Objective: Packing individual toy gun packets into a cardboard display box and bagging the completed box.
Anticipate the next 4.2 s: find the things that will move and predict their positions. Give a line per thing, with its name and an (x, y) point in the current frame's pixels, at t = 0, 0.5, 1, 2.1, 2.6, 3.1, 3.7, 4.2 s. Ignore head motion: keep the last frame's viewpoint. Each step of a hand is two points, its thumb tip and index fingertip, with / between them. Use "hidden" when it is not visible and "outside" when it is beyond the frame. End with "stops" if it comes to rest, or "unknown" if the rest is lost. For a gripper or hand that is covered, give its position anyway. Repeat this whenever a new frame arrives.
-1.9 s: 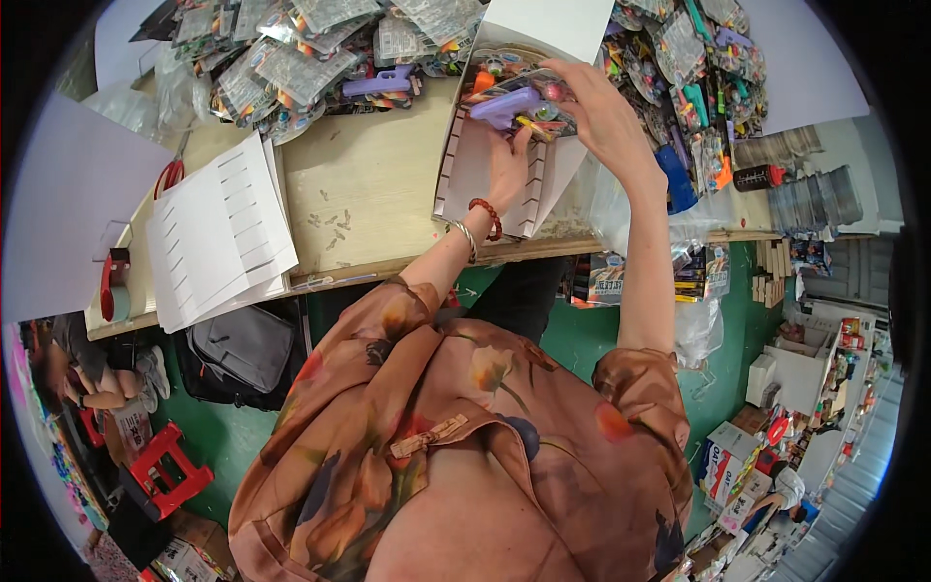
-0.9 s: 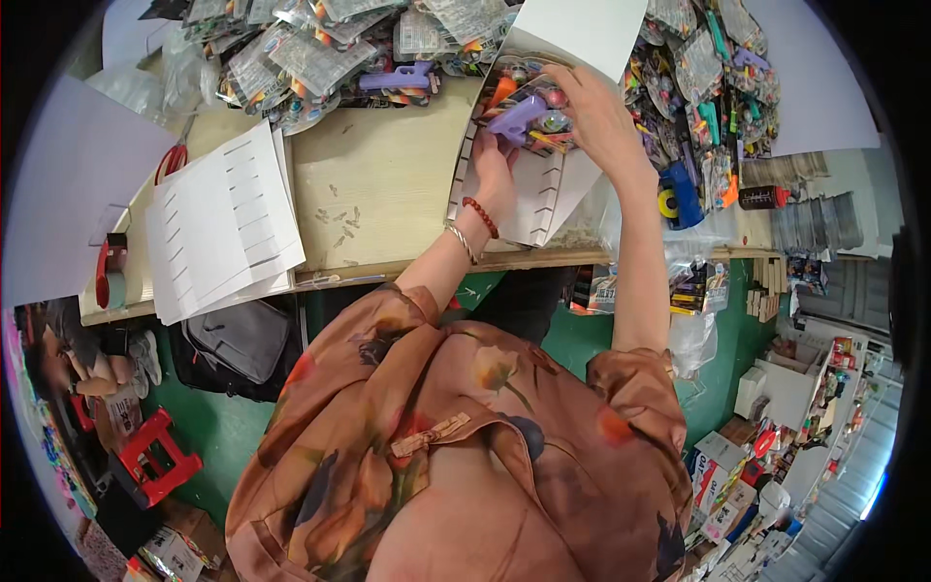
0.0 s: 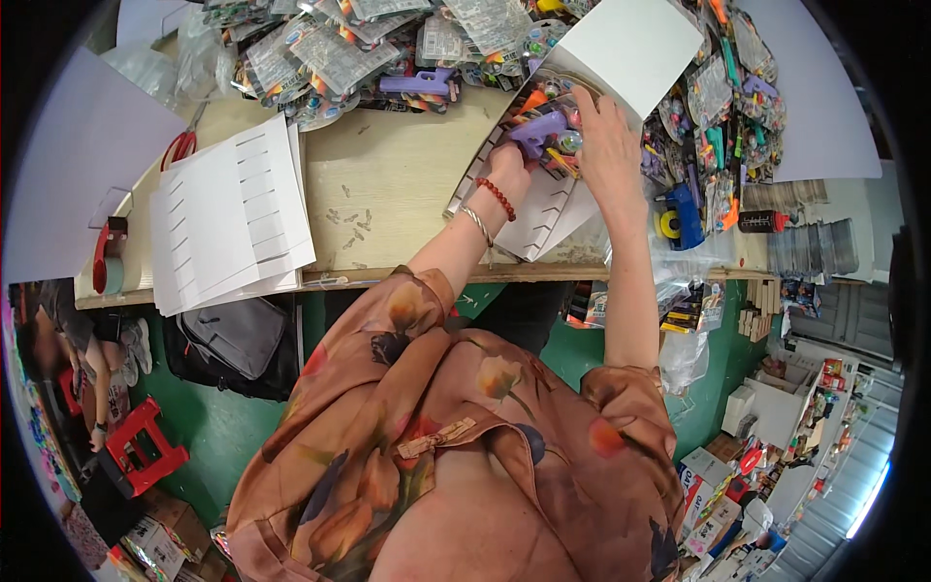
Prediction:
green toy gun packets: hidden hidden (328, 56) (363, 90) (375, 142) (385, 198) (372, 198) (564, 167)
left hand: (511, 133)/(520, 129) (531, 192)/(522, 167) (316, 71)/(290, 78) (347, 107)/(335, 96) (418, 195)/(369, 134) (372, 241)/(373, 178) (371, 230)/(319, 208) (548, 177)/(515, 144)
right hand: (596, 138)/(581, 93) (569, 119)/(547, 78) (445, 87)/(438, 60) (419, 91)/(429, 76) (417, 134)/(407, 133) (444, 145)/(418, 107) (459, 145)/(445, 115) (642, 159)/(636, 141)

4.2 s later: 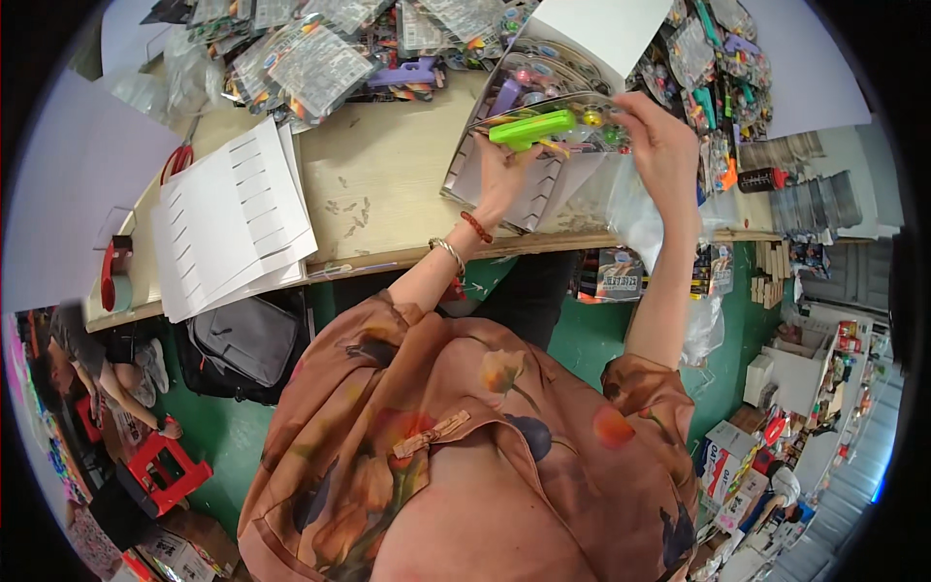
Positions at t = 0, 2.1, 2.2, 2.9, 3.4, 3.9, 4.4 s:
green toy gun packets: (550, 128) (515, 113) stops
yellow toy gun packets: (317, 67) (313, 65) (304, 57) (363, 121) (370, 139) (350, 141) (553, 143)
left hand: (540, 148)/(505, 120) (310, 85)/(293, 78) (292, 74)/(278, 65) (299, 101)/(319, 113) (348, 168)/(340, 129) (320, 181)/(272, 122) (526, 155)/(487, 121)
right hand: (627, 114)/(618, 97) (372, 56)/(404, 15) (400, 31)/outside (400, 89)/(375, 83) (399, 98)/(420, 65) (424, 121)/(451, 57) (619, 168)/(619, 138)

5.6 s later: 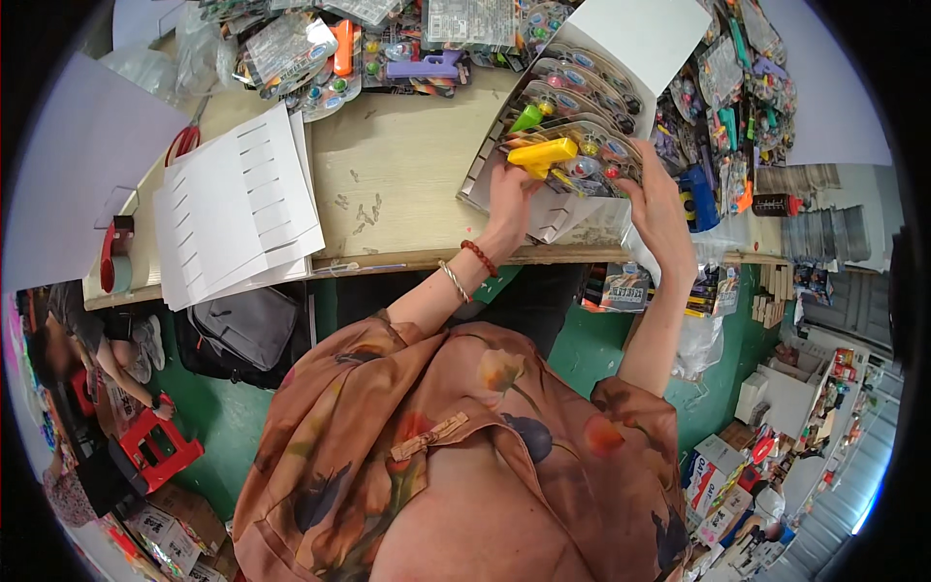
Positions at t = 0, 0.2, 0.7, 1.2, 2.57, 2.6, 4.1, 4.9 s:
yellow toy gun packets: (570, 159) (561, 156) (554, 155) (533, 150) (541, 142) stops
orange toy gun packets: (329, 67) (329, 67) (329, 67) (329, 67) (385, 107) (388, 109) (515, 190) (555, 173)
left hand: (532, 161)/(519, 141) (507, 155)/(511, 143) (509, 166)/(514, 155) (347, 109)/(328, 107) (324, 155)/(322, 142) (327, 160)/(326, 145) (472, 216)/(447, 179) (520, 186)/(517, 166)
right hand: (625, 179)/(631, 142) (618, 176)/(624, 139) (608, 169)/(607, 130) (576, 160)/(595, 111) (437, 149)/(434, 138) (436, 150)/(435, 138) (617, 217)/(623, 197) (635, 202)/(620, 162)

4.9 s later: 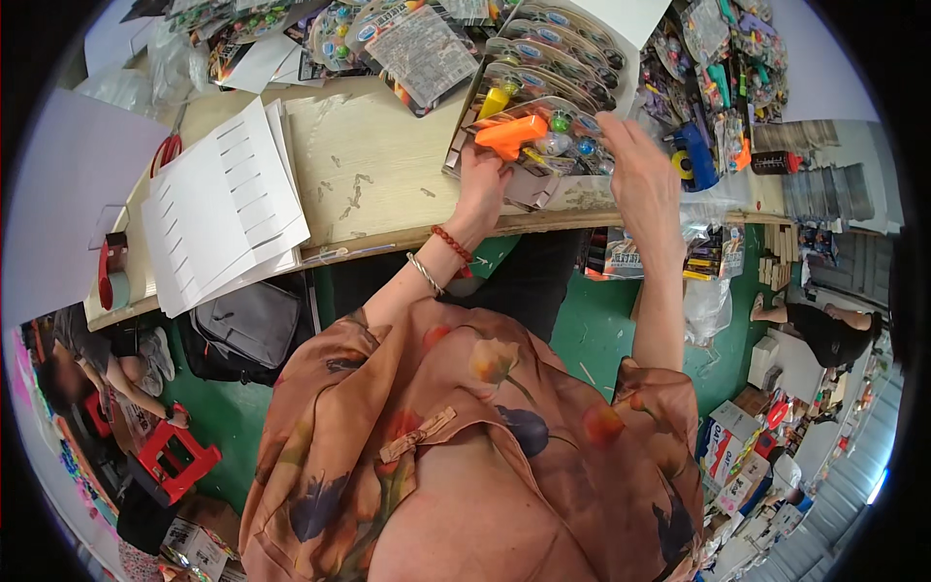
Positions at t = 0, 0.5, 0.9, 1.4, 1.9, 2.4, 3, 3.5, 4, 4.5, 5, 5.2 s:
orange toy gun packets: (538, 137) (533, 137) (517, 136) (495, 127) (488, 123) stops
orange toy gun packet: (422, 55) (422, 55) (422, 55) (422, 55) (407, 57) (284, 95) (239, 95) (350, 105) hidden hidden hidden hidden
purple toy gun packets: hidden hidden hidden outside outside outside (338, 50) (367, 104) (366, 105) (364, 113) (462, 155) (544, 161)
left hand: (505, 155)/(501, 135) (467, 131)/(491, 128) (465, 129)/(488, 116) (440, 151)/(417, 126) (389, 90)/(381, 88) (266, 134)/(267, 131) (265, 128)/(241, 115) (387, 188)/(362, 114) (336, 150)/(327, 104) (351, 154)/(300, 134) (431, 182)/(377, 147) (525, 184)/(486, 151)
right hand: (624, 158)/(603, 117) (624, 166)/(599, 120) (569, 139)/(568, 108) (557, 138)/(545, 98) (621, 155)/(620, 137) (401, 18)/(424, 1) (379, 44)/(395, 42) (391, 92)/(399, 91) (434, 74)/(439, 66) (433, 109)/(447, 85) (580, 171)/(580, 148) (652, 192)/(650, 169)

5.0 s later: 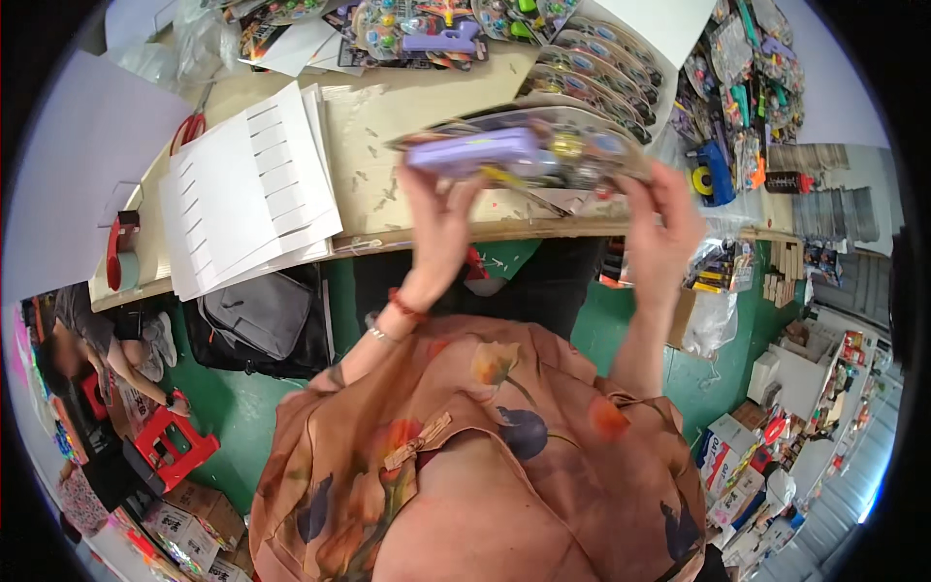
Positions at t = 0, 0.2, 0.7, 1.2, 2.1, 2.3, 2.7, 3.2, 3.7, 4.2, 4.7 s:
purple toy gun packets: (521, 154) (589, 168) (586, 170) (579, 164) (573, 160) (575, 162) (574, 162) (577, 163) (581, 167) (578, 158) (568, 152)
left hand: (477, 178)/(425, 138) (564, 188)/(527, 153) (563, 185)/(528, 151) (558, 182)/(533, 151) (547, 184)/(529, 153) (540, 183)/(529, 150) (544, 200)/(536, 158) (552, 192)/(535, 155) (557, 197)/(533, 158) (552, 174)/(541, 150) (540, 172)/(534, 149)
right hand: (626, 181)/(630, 159) (687, 206)/(688, 185) (681, 209)/(680, 184) (669, 203)/(665, 174) (661, 186)/(658, 160) (662, 189)/(656, 161) (659, 190)/(652, 161) (663, 186)/(656, 160) (668, 188)/(660, 166) (658, 182)/(654, 159) (648, 175)/(640, 149)

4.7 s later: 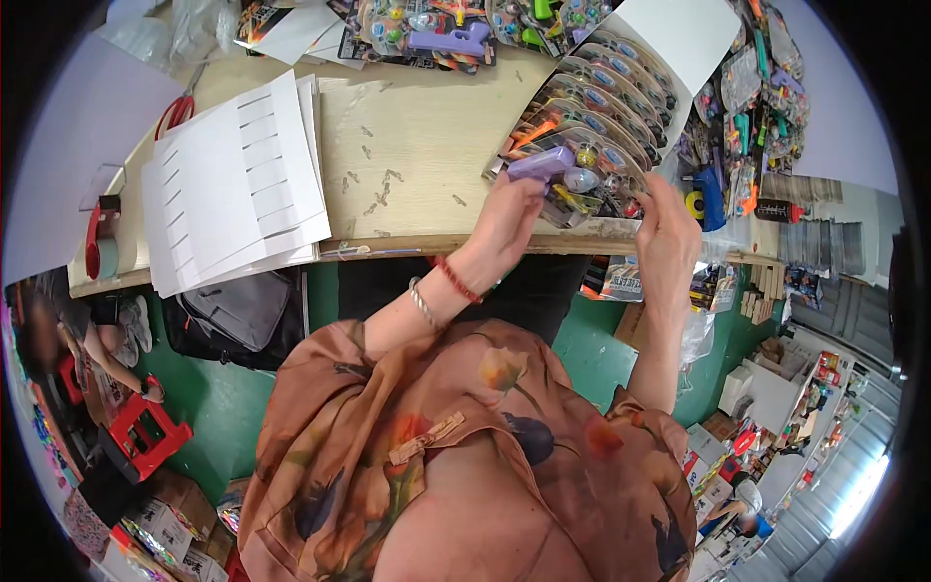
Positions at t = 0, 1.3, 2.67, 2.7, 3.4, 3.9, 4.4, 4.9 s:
cardboard display box: (596, 122) (521, 81) (558, 106) (557, 107) (546, 100) stops
purple toy gun packets: (573, 173) (499, 162) (531, 172) stops
clear plastic bag: hidden (724, 260) (724, 260) (724, 260) (724, 260) (724, 260) (664, 222) (685, 233)
left hand: (544, 191)/(540, 166) (430, 74)/(439, 52) (520, 128)/(525, 42) (521, 125)/(526, 47) (505, 138)/(513, 111) (534, 153)/(556, 127) (546, 153)/(563, 120) (650, 258)/(675, 233)
right hand: (653, 208)/(649, 182) (626, 100)/(605, 84) (620, 155)/(636, 109) (621, 154)/(637, 109) (613, 165)/(615, 135) (583, 172)/(605, 148) (688, 270)/(694, 282) (688, 289)/(694, 296)

